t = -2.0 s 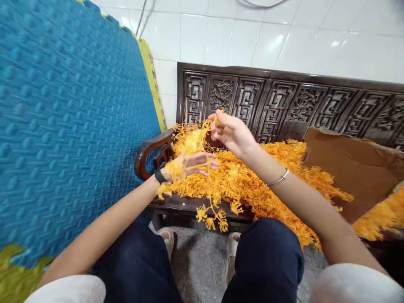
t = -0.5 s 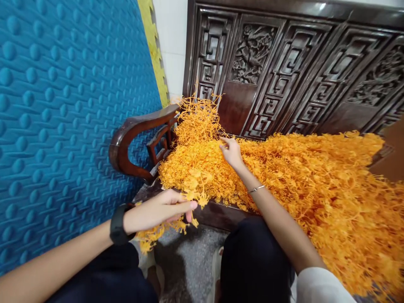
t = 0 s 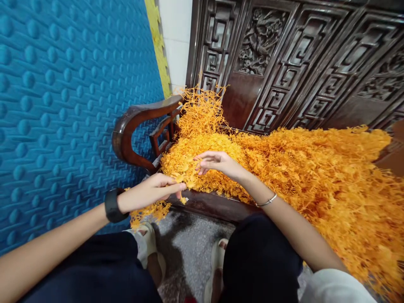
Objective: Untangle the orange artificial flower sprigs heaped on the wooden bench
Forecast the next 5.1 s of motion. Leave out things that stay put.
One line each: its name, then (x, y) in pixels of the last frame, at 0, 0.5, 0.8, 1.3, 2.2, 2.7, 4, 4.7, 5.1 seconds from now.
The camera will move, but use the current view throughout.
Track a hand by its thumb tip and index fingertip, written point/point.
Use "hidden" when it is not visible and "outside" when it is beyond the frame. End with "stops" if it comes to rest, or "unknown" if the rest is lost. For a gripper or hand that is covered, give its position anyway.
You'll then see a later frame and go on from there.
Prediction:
orange artificial flower sprig: (161, 200) (174, 195) (177, 209) (171, 218) (167, 213) (178, 207) (194, 198) (181, 205) (183, 199)
left hand: (187, 187)/(180, 200) (197, 176)/(195, 186) (199, 180)/(199, 191) (195, 194)/(195, 206) (191, 190)/(193, 200) (199, 190)/(197, 203) (204, 174)/(206, 181) (207, 181)/(203, 195) (208, 180)/(194, 191)
right hand: (200, 162)/(196, 161) (213, 158)/(217, 159) (229, 145)/(232, 146) (208, 170)/(209, 170) (228, 141)/(230, 140) (209, 160)/(205, 161) (210, 131)/(211, 133) (220, 142)/(219, 136) (217, 148)/(214, 149)

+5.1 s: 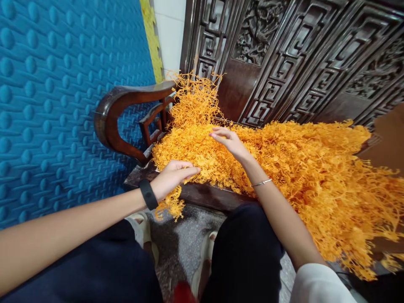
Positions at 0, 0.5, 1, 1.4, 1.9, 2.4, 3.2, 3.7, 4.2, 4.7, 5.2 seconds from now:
orange artificial flower sprig: (175, 189) (179, 184) (195, 215) (179, 200) (172, 192) (178, 193) (182, 183) (173, 192) (168, 183) (163, 183) (164, 187)
left hand: (202, 169)/(187, 180) (201, 157)/(191, 172) (217, 185)/(202, 205) (210, 182)/(194, 195) (207, 176)/(187, 187) (214, 163)/(194, 182) (211, 147)/(204, 162) (201, 162)/(195, 179) (195, 158)/(181, 173) (186, 158)/(177, 174) (189, 162)/(177, 178)
right hand: (212, 138)/(209, 139) (211, 138)/(214, 140) (235, 116)/(233, 119) (220, 131)/(223, 129) (205, 160)/(197, 158) (216, 132)/(222, 144) (217, 122)/(217, 128) (219, 121)/(221, 122) (204, 137)/(201, 142) (197, 147)/(196, 149) (207, 130)/(204, 140)

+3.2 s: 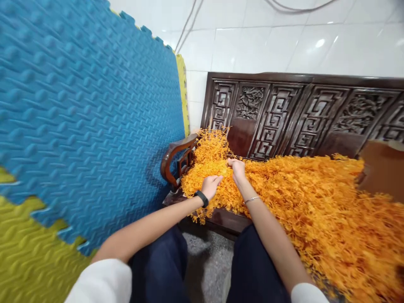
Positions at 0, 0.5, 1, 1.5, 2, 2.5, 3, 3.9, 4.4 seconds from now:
orange artificial flower sprig: (206, 199) (201, 202) (198, 195) (195, 196) (196, 199) (199, 203) (203, 198) (203, 197) (204, 204)
left hand: (223, 175)/(219, 185) (217, 183)/(214, 195) (213, 181)/(205, 191) (208, 181)/(203, 192) (210, 183)/(203, 194) (207, 176)/(212, 182) (205, 170)/(214, 175) (212, 177)/(208, 187) (206, 180)/(212, 182)
right hand: (227, 158)/(227, 162) (229, 157)/(231, 158) (218, 168)/(217, 171) (214, 175)/(214, 176) (221, 164)/(219, 171) (228, 165)/(228, 159) (203, 189)/(204, 182) (222, 166)/(222, 170) (231, 164)/(232, 160)

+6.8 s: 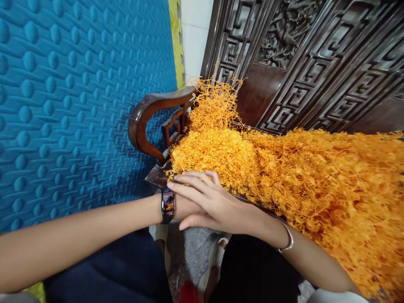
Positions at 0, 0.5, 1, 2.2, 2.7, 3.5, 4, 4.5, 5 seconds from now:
orange artificial flower sprig: hidden hidden hidden hidden (225, 201) (190, 178) (187, 177) (187, 167) (187, 174)
right hand: (181, 235)/(169, 187) (179, 235)/(168, 188) (179, 235)/(168, 188) (181, 228)/(172, 183) (145, 232)/(142, 194) (211, 166)/(211, 165) (216, 157)/(217, 158) (232, 144)/(234, 143) (231, 137)/(232, 138)

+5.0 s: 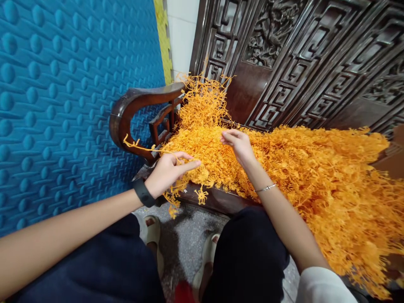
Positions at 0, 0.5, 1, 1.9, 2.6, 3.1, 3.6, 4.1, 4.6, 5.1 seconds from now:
orange artificial flower sprig: (177, 173) (187, 175) (185, 177) (192, 175) (188, 176) (189, 175) (191, 176) (185, 168) (179, 163) (178, 154)
left hand: (201, 164)/(194, 167) (201, 163)/(201, 165) (198, 166)/(197, 168) (206, 161)/(205, 159) (204, 161)/(202, 161) (205, 171)/(199, 160) (205, 172)/(201, 169) (206, 167)/(202, 167) (201, 156)/(192, 166) (199, 148)/(189, 156)
right hand: (221, 134)/(222, 135) (202, 155)/(203, 155) (210, 160)/(210, 159) (217, 133)/(224, 124) (213, 135)/(211, 143) (194, 161)/(191, 164) (196, 157)/(193, 157) (193, 152)/(192, 151) (202, 137)/(201, 139) (201, 126)/(198, 130)

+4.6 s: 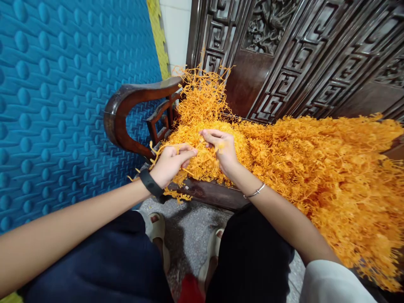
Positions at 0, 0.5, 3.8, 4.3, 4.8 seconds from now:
orange artificial flower sprig: (177, 160) (175, 150) hidden hidden (186, 191)
left hand: (198, 152)/(189, 162) (196, 143)/(187, 151) unknown
right hand: (199, 132)/(199, 134) (198, 120)/(195, 125) (144, 192)/(138, 182) (123, 194)/(125, 196) (146, 148)/(138, 157)

